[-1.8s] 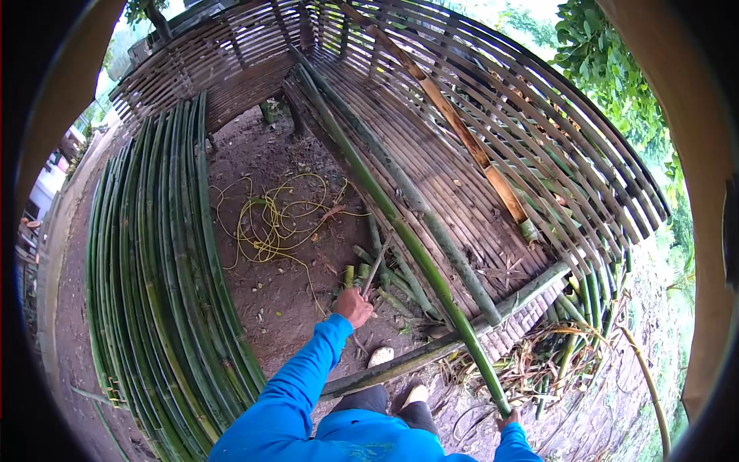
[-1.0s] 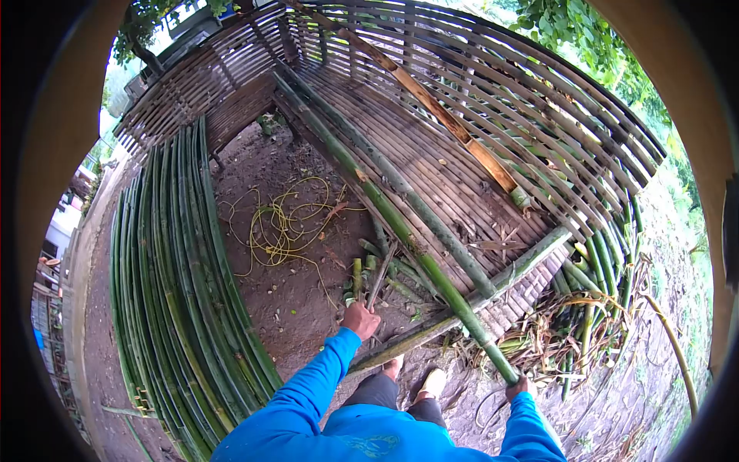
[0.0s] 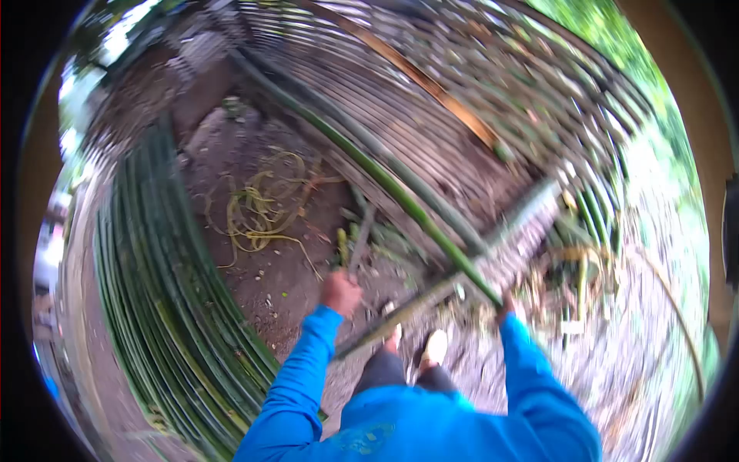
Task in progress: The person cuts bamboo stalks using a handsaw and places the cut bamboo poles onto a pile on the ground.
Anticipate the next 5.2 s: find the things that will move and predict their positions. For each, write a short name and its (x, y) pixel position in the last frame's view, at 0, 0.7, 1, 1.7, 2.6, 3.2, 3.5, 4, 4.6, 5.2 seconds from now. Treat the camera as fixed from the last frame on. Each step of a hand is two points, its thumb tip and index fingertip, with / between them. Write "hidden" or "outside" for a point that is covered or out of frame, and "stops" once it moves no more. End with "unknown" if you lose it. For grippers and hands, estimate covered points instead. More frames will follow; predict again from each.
long green bamboo pole: (387, 182) (443, 211) (446, 213) (453, 259) (432, 290) (395, 307) (402, 314) (393, 293) (397, 313) (395, 321)
handsaw: (361, 239) (476, 268) (472, 270) (469, 315) (454, 341) (402, 385) (424, 376) (436, 356) (404, 396) (434, 359)
left hand: (361, 285)/(354, 287) (436, 313)/(430, 314) (435, 312)/(431, 313) (439, 353)/(434, 354) (420, 380)/(417, 373) (354, 423)/(355, 417) (386, 412)/(387, 405) (397, 390)/(394, 385) (366, 431)/(365, 426) (395, 390)/(394, 387)
right hand: (497, 311)/(504, 291) (501, 286)/(500, 281) (501, 285)/(499, 285) (491, 331)/(490, 329) (464, 365)/(464, 363) (442, 383)/(443, 377) (443, 382)/(443, 376) (440, 379)/(443, 374) (440, 386)/(441, 381) (439, 385)/(441, 381)

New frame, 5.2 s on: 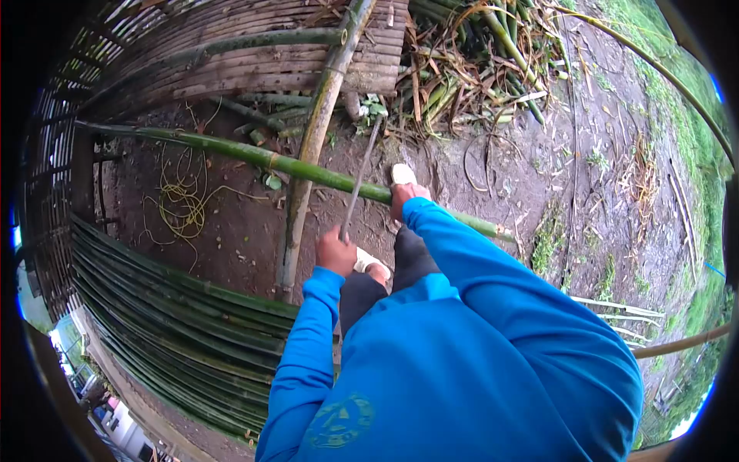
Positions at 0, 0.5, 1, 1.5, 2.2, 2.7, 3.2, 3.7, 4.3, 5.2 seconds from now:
long green bamboo pole: (263, 158) (270, 155) (259, 155) (249, 147) (246, 133) (205, 100) (205, 100) (205, 100) (180, 114) (248, 382)
handsaw: (361, 176) (359, 170) (348, 229) (353, 218) (374, 163) (377, 189) (381, 221) outside outside outside
short green bamboo offcut: hidden hidden hidden hidden (448, 206) (505, 179) outside hidden hidden hidden
left hand: (345, 238)/(343, 236) (346, 224)/(344, 222) (336, 304)/(333, 299) (348, 282)/(345, 275) (369, 220)/(364, 218) (355, 269)/(349, 262) (352, 307)/(340, 313) (356, 5)/(348, 10) (353, 127)/(359, 149) (467, 411)/(456, 411)
right hand: (400, 205)/(401, 200) (400, 199)/(399, 197) (400, 197)/(401, 191) (397, 191)/(401, 184) (406, 179)/(411, 176) (508, 192)/(510, 181) outside (516, 226)/(511, 224) (491, 151)/(488, 144) (280, 347)/(286, 338)

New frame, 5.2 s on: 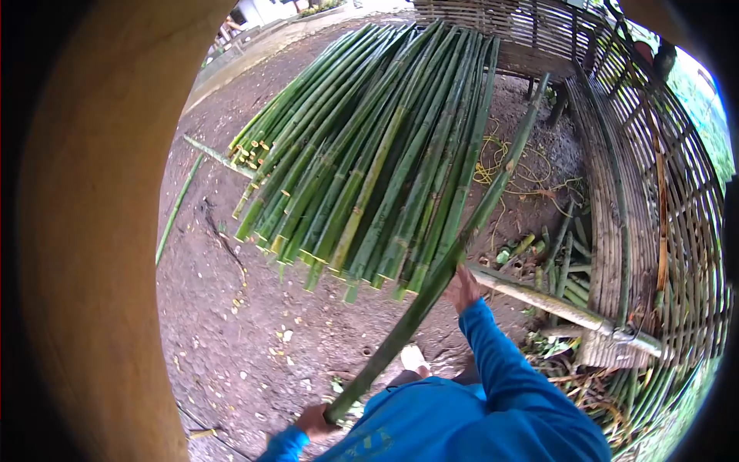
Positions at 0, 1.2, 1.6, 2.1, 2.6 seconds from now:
long green bamboo pole: (468, 237) (320, 138) (302, 100) (302, 100) (266, 160)
left hand: (345, 427)/(335, 413) (322, 273)/(317, 274) (272, 161)/(260, 151) (258, 227)/(249, 224) (263, 179)/(259, 179)
right hand: (465, 268)/(458, 271) (401, 245)/(405, 240) (410, 237)/(419, 231) (370, 251)/(377, 245) (306, 251)/(317, 247)

